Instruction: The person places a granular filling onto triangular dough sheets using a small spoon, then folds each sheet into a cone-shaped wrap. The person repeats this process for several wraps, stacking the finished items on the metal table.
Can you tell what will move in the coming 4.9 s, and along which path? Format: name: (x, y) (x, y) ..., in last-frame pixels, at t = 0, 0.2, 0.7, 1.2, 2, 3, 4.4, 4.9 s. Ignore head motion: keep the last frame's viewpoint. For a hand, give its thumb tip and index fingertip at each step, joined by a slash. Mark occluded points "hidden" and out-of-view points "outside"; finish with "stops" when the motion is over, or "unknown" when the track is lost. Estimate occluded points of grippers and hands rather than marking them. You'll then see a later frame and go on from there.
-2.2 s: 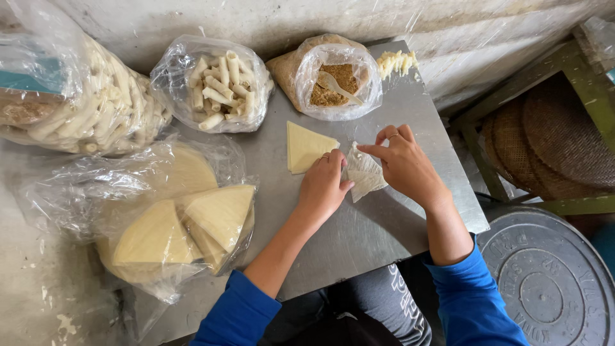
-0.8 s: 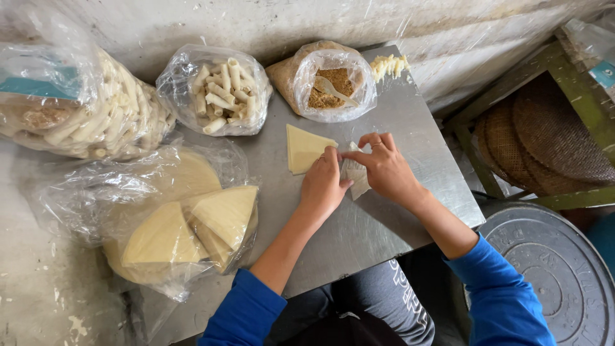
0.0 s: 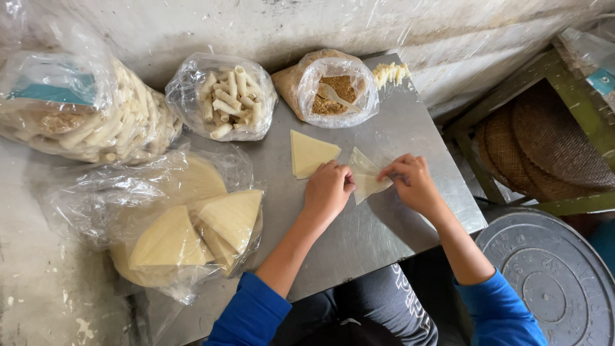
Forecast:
small translucent plastic spoon: (335, 97) (335, 97) (336, 95) (336, 97) (340, 96) (375, 176) (342, 98) (342, 98)
left hand: (355, 186)/(349, 182) (348, 182)/(348, 183) (344, 185)/(348, 184) (345, 181)/(337, 174) (357, 185)/(347, 172) (349, 186)/(343, 171) (351, 186)/(351, 170) (353, 196)/(354, 178)
right hand: (399, 182)/(380, 177) (397, 144)/(385, 138) (358, 110)/(361, 102) (358, 110)/(361, 107) (367, 104)/(363, 98) (407, 185)/(405, 177) (380, 145)/(385, 136) (381, 177)/(387, 168)

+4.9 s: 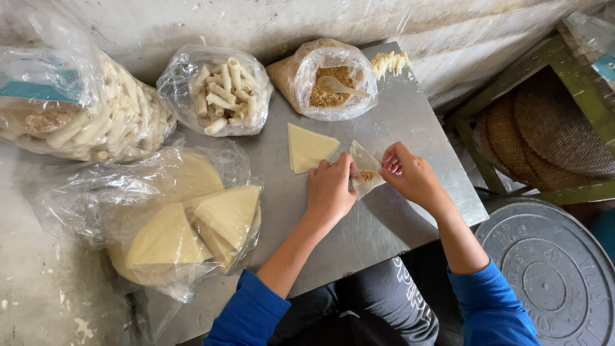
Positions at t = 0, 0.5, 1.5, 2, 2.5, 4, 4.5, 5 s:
thin pale dough wrapper: (366, 170) (363, 171) (360, 162) (359, 162) (359, 162) (356, 154) (338, 127) (233, 92)
left hand: (352, 190)/(352, 172) (352, 189)/(353, 174) (355, 174)/(356, 174) (357, 176)/(352, 174) (356, 175)/(353, 173) (333, 149)/(324, 133) (319, 147)/(304, 133) (270, 152)/(273, 137)
right hand: (380, 170)/(386, 161) (382, 165)/(383, 144) (366, 178)/(363, 155) (364, 174)/(368, 163) (370, 172)/(366, 167) (383, 162)/(360, 135) (344, 132)/(343, 113) (298, 133)/(299, 128)

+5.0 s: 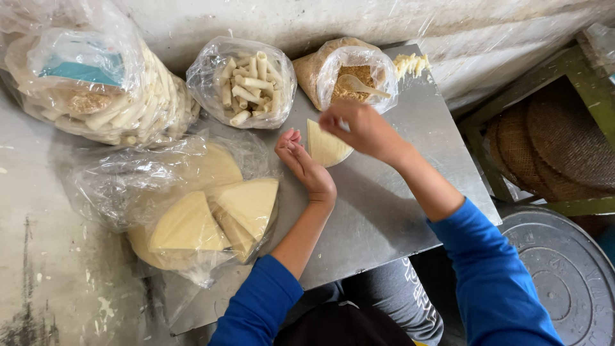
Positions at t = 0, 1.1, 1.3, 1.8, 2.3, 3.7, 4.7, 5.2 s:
triangular dough sheet: (327, 145) (358, 120) (361, 131) (423, 101) (411, 147) stops
triangular dough sheet: hidden hidden hidden hidden (319, 142) (325, 144) (325, 144) (363, 123)
small piece of dough sheet: hidden (350, 127) (351, 133) (332, 128) (358, 139) (305, 125) (298, 130) (314, 131)
left hand: (289, 145)/(293, 130) (349, 138)/(337, 124) (338, 136)/(340, 121) (314, 136)/(324, 128) (347, 139)/(354, 134) (289, 125)/(287, 121) (299, 131)/(282, 124) (302, 130)/(295, 127)
right hand: (320, 127)/(321, 122) (364, 122)/(353, 120) (360, 135)/(355, 129) (408, 99)/(404, 95) (375, 130)/(372, 104) (335, 157)/(331, 152) (332, 151)/(332, 148) (383, 103)/(371, 107)

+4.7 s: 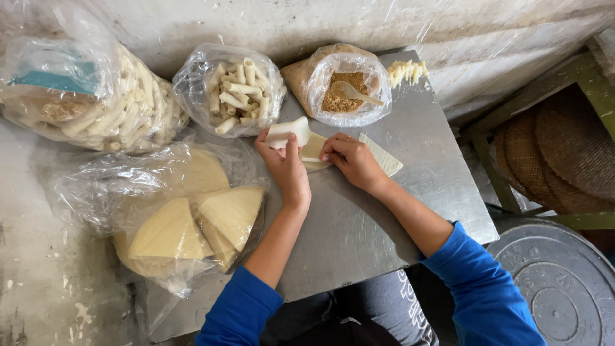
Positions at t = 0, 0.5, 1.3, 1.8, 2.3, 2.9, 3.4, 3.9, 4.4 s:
triangular dough sheet: (314, 149) (354, 128) (377, 162) (390, 171) stops
small piece of dough sheet: (289, 134) (305, 135) (322, 137) (352, 157) (354, 153) (305, 145) (280, 149) stops
small piece of dough sheet: hidden hidden hidden hidden hidden (390, 130) (359, 161) (373, 173) (378, 175)
left hand: (291, 135)/(273, 128) (293, 134)/(287, 130) (314, 134)/(311, 132) (356, 150)/(356, 142) (355, 152)/(341, 138) (298, 132)/(292, 123) (366, 165)/(359, 150) (366, 179)/(366, 156) (366, 176)/(362, 173)
right hand: (325, 156)/(325, 152) (378, 107)/(366, 111) (376, 188)/(364, 179) (361, 146)/(350, 142) (361, 150)/(360, 120) (386, 130)/(391, 112) (360, 180)/(360, 146) (375, 179)/(375, 157) (421, 108)/(423, 100)

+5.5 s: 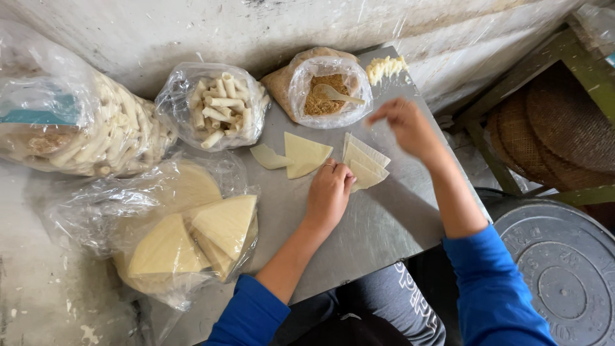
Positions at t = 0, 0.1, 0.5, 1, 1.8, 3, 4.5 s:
right hand: (392, 123)/(372, 123) (379, 151)/(358, 149) (384, 154)/(361, 148) (383, 155)/(357, 145) (392, 136)/(349, 142) (431, 92)/(409, 75) (414, 121)/(381, 112)

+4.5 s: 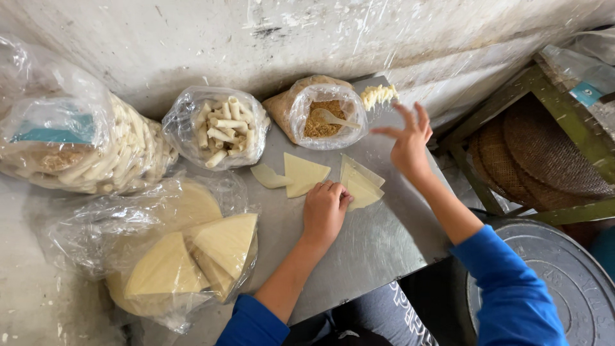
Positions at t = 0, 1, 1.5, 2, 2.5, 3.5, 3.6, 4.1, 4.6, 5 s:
small translucent plastic spoon: (335, 119) (335, 119) (335, 119) (335, 119) (335, 119) (334, 115) (335, 111) (334, 116) (364, 156) (374, 192)
right hand: (406, 142)/(375, 134) (389, 178)/(354, 167) (388, 188)/(354, 174) (380, 178)/(366, 182) (396, 186)/(369, 175) (356, 120)/(360, 117) (358, 118)/(359, 115) (354, 119)/(353, 115) (393, 162)/(389, 157) (401, 201)/(399, 190)

